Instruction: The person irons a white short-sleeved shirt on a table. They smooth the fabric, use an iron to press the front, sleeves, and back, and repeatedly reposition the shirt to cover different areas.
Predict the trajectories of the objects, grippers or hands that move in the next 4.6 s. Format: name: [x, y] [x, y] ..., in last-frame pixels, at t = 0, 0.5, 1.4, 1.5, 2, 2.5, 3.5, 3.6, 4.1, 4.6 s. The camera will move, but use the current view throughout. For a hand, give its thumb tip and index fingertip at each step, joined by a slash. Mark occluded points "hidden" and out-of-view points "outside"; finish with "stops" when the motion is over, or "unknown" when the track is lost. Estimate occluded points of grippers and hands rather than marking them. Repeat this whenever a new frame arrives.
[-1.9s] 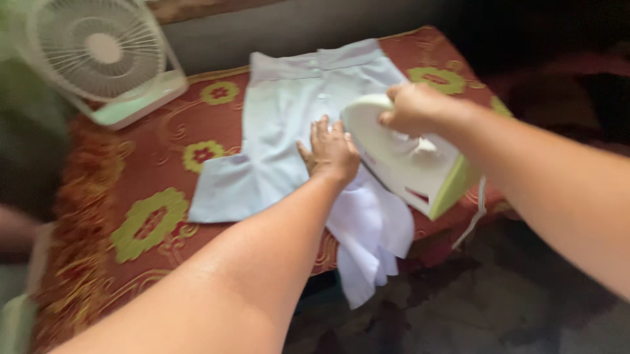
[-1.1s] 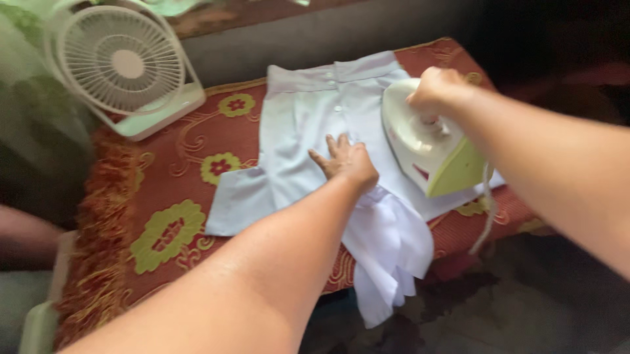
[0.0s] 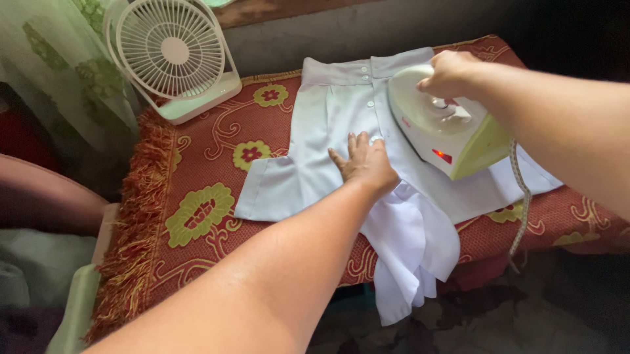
white and green clothes iron: [445, 123] [476, 202] [554, 245] [564, 220] [590, 147] [548, 48] [497, 80] stops
left hand: [385, 175]/[378, 143] [391, 161]/[375, 131] [396, 157]/[406, 140] [417, 166]/[419, 149] [475, 169]/[455, 133] [477, 168]/[454, 134] [371, 135]/[353, 109] [342, 138]/[329, 113] [323, 156]/[318, 131] [340, 154]/[343, 131]
right hand: [420, 90]/[435, 85] [449, 165]/[457, 150] [536, 197]/[536, 173] [549, 169]/[555, 146] [578, 105]/[598, 98] [568, 12]/[588, 15] [503, 108]/[546, 96] [484, 111]/[513, 95] [349, 162]/[345, 143] [351, 149]/[363, 141]

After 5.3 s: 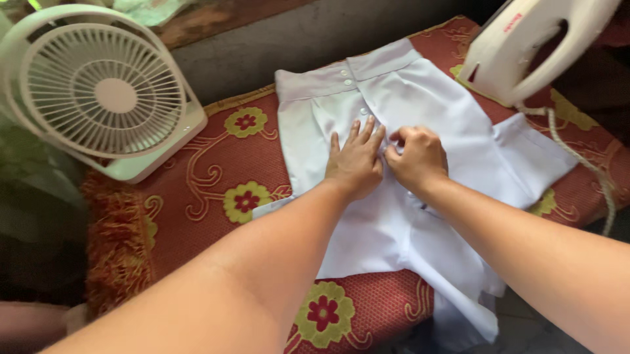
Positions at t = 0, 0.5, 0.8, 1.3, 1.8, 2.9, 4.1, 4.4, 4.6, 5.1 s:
white and green clothes iron: [532, 51] [532, 51] [532, 51] [532, 51] [532, 51] [532, 51] [532, 51] [532, 51] [528, 26] [586, 26]
left hand: [376, 158]/[379, 125] [325, 148]/[312, 119] [320, 145]/[307, 118] [319, 133]/[305, 109] [291, 94]/[281, 97] [325, 124]/[325, 110] [417, 195]/[397, 157] [436, 145]/[406, 112] [444, 129]/[413, 98] [441, 141]/[410, 109]
right hand: [390, 148]/[392, 138] [333, 152]/[336, 121] [334, 153]/[337, 122] [329, 140]/[339, 108] [326, 137]/[341, 103] [331, 152]/[341, 117] [522, 106]/[539, 86] [547, 59]/[599, 40] [546, 36]/[570, 21] outside

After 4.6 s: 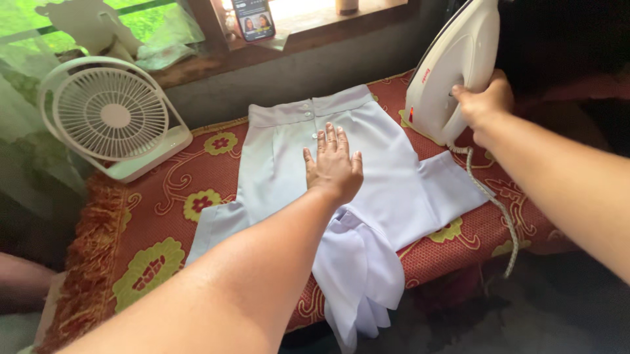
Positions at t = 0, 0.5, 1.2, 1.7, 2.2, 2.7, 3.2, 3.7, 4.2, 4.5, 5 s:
white and green clothes iron: [453, 77] [458, 81] [291, 293] [301, 276] [283, 299] [290, 283] [263, 291] [264, 255] [256, 276] [286, 322] [302, 343]
left hand: [357, 155]/[337, 127] [349, 163]/[331, 136] [202, 231]/[204, 224] [219, 241]/[220, 232] [194, 237]/[193, 224] [202, 257]/[191, 237] [183, 241]/[175, 229] [180, 240]/[176, 227] [179, 219]/[174, 208] [217, 218]/[223, 205] [250, 208]/[256, 198]
right hand: [453, 86]/[477, 75] [437, 42]/[473, 38] [217, 264]/[240, 232] [239, 241]/[260, 221] [221, 265]/[243, 246] [224, 248]/[246, 234] [194, 261]/[215, 241] [194, 228]/[217, 203] [191, 241]/[216, 221] [227, 281]/[253, 257] [244, 295]/[271, 262]

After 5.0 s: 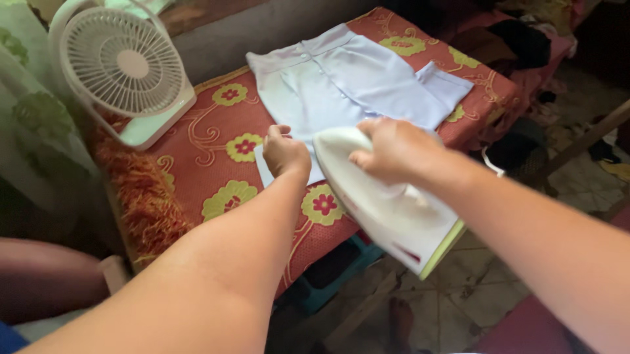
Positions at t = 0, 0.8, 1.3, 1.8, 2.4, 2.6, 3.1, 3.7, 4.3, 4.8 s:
white and green clothes iron: [389, 200] [409, 108] [405, 131] [406, 135] [391, 147] [367, 169] [337, 140] [290, 126] stops
left hand: [287, 140]/[288, 131] [344, 161]/[335, 138] [346, 191]/[348, 168] [348, 151]/[342, 128] [311, 142]/[296, 118] [284, 138]/[263, 125] [270, 148]/[254, 146] [311, 105]/[302, 95] [430, 103]/[428, 103] [467, 97]/[460, 96]
right hand: [355, 160]/[357, 138] [381, 62]/[389, 58] [375, 89]/[383, 83] [378, 91]/[386, 85] [372, 105]/[370, 100] [349, 131]/[342, 125] [303, 102]/[297, 86] [342, 88]/[352, 75] [438, 131]/[434, 130] [482, 118]/[478, 122]

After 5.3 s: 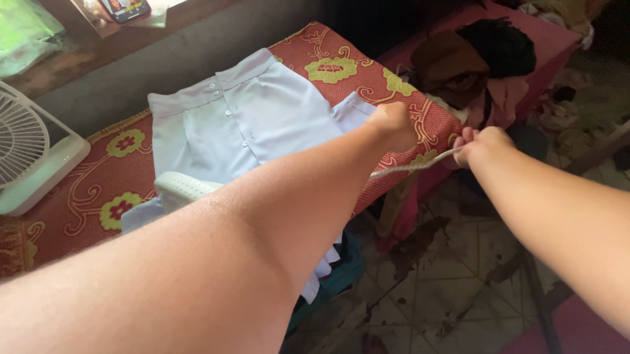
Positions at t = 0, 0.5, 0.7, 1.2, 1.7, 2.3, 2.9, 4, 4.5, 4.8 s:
white and green clothes iron: [189, 192] [189, 192] [189, 192] [189, 192] [241, 231] [242, 255] [229, 250] [231, 246] [235, 244] [248, 256]
left hand: [406, 132]/[400, 126] [395, 102]/[390, 113] [316, 67]/[327, 76] [171, 123]/[171, 128] [120, 225]/[118, 219] [136, 226]/[129, 221] [119, 236]/[113, 212] [174, 193]/[187, 184] [176, 172]/[200, 184] [178, 176]/[194, 181]
right hand: [486, 134]/[477, 129] outside [327, 4]/outside [211, 132]/[213, 122] [150, 233]/[185, 222] [139, 244]/[171, 219] [133, 244]/[159, 220] [172, 203]/[191, 210] [172, 209]/[194, 215] [174, 227]/[198, 214]

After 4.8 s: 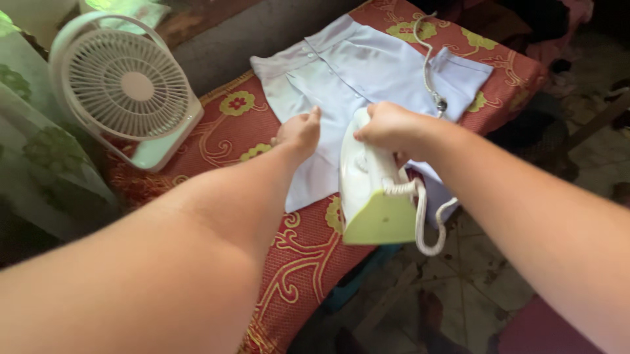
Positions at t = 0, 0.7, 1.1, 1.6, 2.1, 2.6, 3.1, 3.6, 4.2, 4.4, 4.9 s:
white and green clothes iron: [376, 182] [360, 140] [344, 136] [352, 143] [345, 134] [351, 161] [328, 130] [313, 119] [333, 123] [344, 146] [331, 131]
left hand: [315, 108]/[313, 120] [301, 140]/[299, 127] [284, 139]/[285, 116] [282, 129]/[283, 114] [268, 109]/[260, 110] [257, 102]/[251, 107] [252, 105]/[248, 106] [248, 108]/[239, 109] [273, 121]/[259, 123] [264, 121]/[255, 123] [264, 122]/[255, 124]
right hand: [353, 136]/[359, 130] [334, 94]/[335, 79] [322, 91]/[316, 69] [326, 99]/[319, 84] [310, 96]/[306, 71] [320, 125]/[314, 98] [295, 99]/[286, 74] [280, 88]/[270, 64] [298, 88]/[290, 62] [309, 113]/[298, 85] [296, 100]/[286, 74]

